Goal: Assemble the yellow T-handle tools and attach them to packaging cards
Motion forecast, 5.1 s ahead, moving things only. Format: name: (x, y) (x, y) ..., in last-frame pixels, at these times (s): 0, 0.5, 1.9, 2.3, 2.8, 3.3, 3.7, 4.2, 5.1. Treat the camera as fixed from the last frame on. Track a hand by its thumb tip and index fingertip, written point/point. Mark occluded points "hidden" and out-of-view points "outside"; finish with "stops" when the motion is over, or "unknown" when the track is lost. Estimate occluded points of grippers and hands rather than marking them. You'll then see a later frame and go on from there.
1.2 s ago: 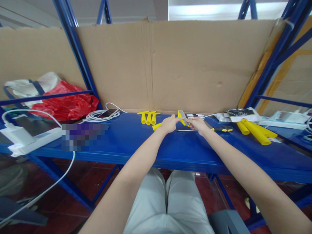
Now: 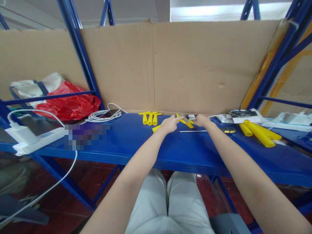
metal scraper blade: (185, 120) (185, 121) (186, 122) (187, 122) (189, 122) (191, 121) (190, 120) (190, 121) (189, 124)
yellow clamp plate: hidden (192, 124) (191, 114) (184, 119) (186, 120) (187, 121) (186, 120) (186, 120) (186, 123)
left hand: (178, 122)/(182, 117) (177, 123)/(182, 119) (179, 126)/(181, 116) (180, 126)/(182, 117) (181, 125)/(183, 118) (180, 123)/(184, 120) (180, 123)/(185, 118) (180, 124)/(185, 121) (181, 126)/(184, 123)
right hand: (194, 122)/(194, 123) (194, 125)/(195, 126) (189, 112)/(192, 114) (181, 117)/(186, 119) (183, 117)/(187, 120) (185, 117)/(187, 119) (184, 117)/(187, 119) (184, 118)/(188, 120) (204, 124)/(200, 123)

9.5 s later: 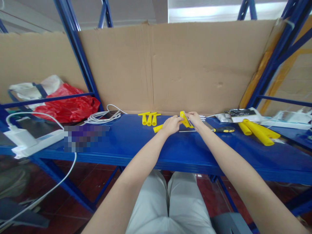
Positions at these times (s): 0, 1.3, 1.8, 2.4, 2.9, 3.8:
yellow T-handle scraper body: (170, 125) (164, 127) (165, 128) (165, 128) (172, 115) (167, 129)
metal scraper blade: (188, 120) hidden hidden hidden (180, 107) (176, 111)
yellow clamp plate: (184, 119) (179, 122) (178, 124) (178, 124) (178, 109) (175, 113)
left hand: (180, 123)/(183, 121) (173, 126)/(176, 121) (173, 128)/(176, 123) (172, 128)/(176, 123) (176, 116)/(179, 113) (178, 122)/(176, 120)
right hand: (184, 115)/(184, 116) (205, 121)/(203, 122) (204, 125)/(202, 126) (202, 125)/(201, 126) (200, 122)/(198, 123) (181, 117)/(182, 119)

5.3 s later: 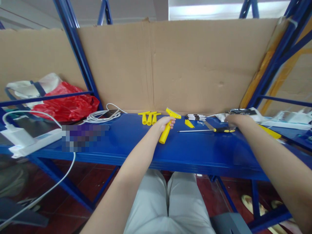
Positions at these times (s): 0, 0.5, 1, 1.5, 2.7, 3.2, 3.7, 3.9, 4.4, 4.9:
black and yellow screwdriver: (215, 130) (209, 127) (202, 116) (212, 115) (216, 113) (215, 113) (215, 113) (215, 113) (212, 114) (211, 112)

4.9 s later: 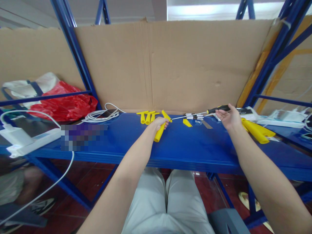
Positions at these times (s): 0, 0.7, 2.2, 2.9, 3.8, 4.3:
right hand: (227, 104)/(225, 107) (230, 101)/(225, 106) (226, 99)/(224, 106) (218, 106)/(220, 110) (219, 105)/(217, 110) (219, 104)/(219, 109)

